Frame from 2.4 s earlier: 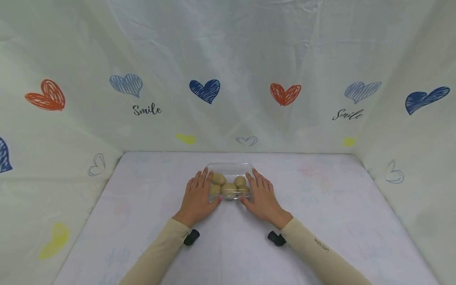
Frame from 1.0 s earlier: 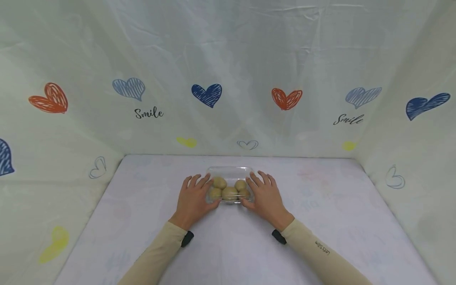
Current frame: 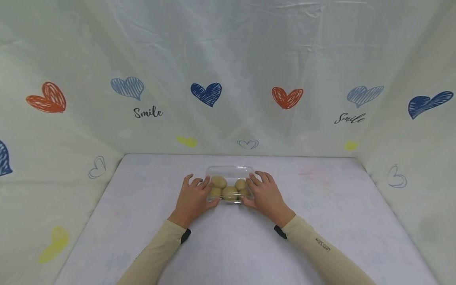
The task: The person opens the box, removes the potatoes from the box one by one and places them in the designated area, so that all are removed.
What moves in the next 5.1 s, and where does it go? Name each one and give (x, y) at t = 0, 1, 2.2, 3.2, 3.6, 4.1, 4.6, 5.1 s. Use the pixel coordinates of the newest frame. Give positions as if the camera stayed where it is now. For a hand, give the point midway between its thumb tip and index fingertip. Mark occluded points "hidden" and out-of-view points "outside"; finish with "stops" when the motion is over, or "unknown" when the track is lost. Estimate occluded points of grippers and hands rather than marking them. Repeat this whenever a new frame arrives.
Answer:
left hand: (213, 193) (210, 195) (209, 192) (208, 181) (208, 173) (202, 172) (204, 181) (203, 184)
right hand: (242, 190) (242, 193) (243, 191) (249, 180) (250, 172) (251, 164) (253, 158) (254, 155)

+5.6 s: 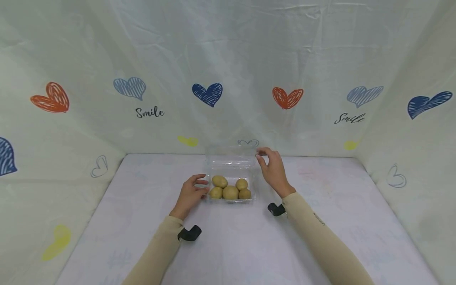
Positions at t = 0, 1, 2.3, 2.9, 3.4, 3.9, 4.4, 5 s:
right hand: (256, 154) (253, 153) (251, 175) (245, 189) (242, 193) (242, 197) stops

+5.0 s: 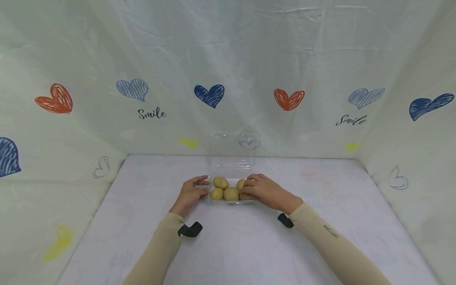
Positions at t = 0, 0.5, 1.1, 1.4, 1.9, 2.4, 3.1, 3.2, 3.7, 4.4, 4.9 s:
small brownish potato: (244, 196) (250, 185) (267, 177) (273, 176) (281, 174) (281, 179) (258, 186) (258, 186) (260, 188) (271, 181) (262, 180)
right hand: (242, 198) (250, 187) (267, 179) (274, 177) (281, 174) (280, 180) (264, 189) (261, 190) (257, 190) (269, 183) (263, 179)

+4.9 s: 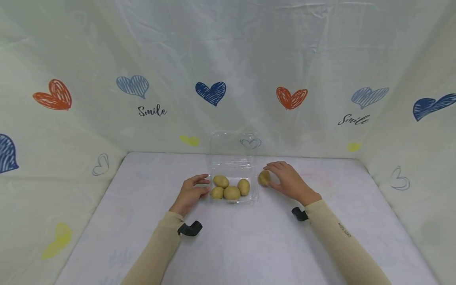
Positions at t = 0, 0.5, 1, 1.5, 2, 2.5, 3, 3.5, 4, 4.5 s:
oval yellow potato: (244, 187) (244, 187) (244, 187) (244, 187) (243, 188) (244, 188) (246, 183) (258, 176) (276, 177) (280, 178)
right hand: (264, 178) (251, 178) (243, 180) (240, 186) (240, 189) (241, 191) (244, 185) (256, 178) (274, 178) (279, 179)

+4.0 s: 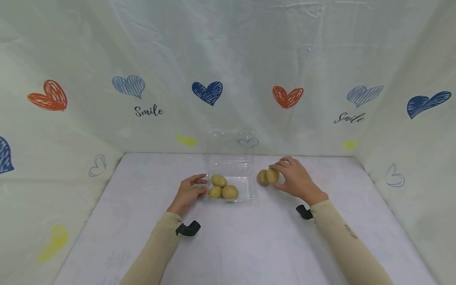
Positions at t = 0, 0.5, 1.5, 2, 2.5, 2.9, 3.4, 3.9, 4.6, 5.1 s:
right hand: (272, 177) (276, 178) (273, 178) (275, 177) (275, 177) (263, 179) (242, 185) (231, 190) (227, 195) (225, 196)

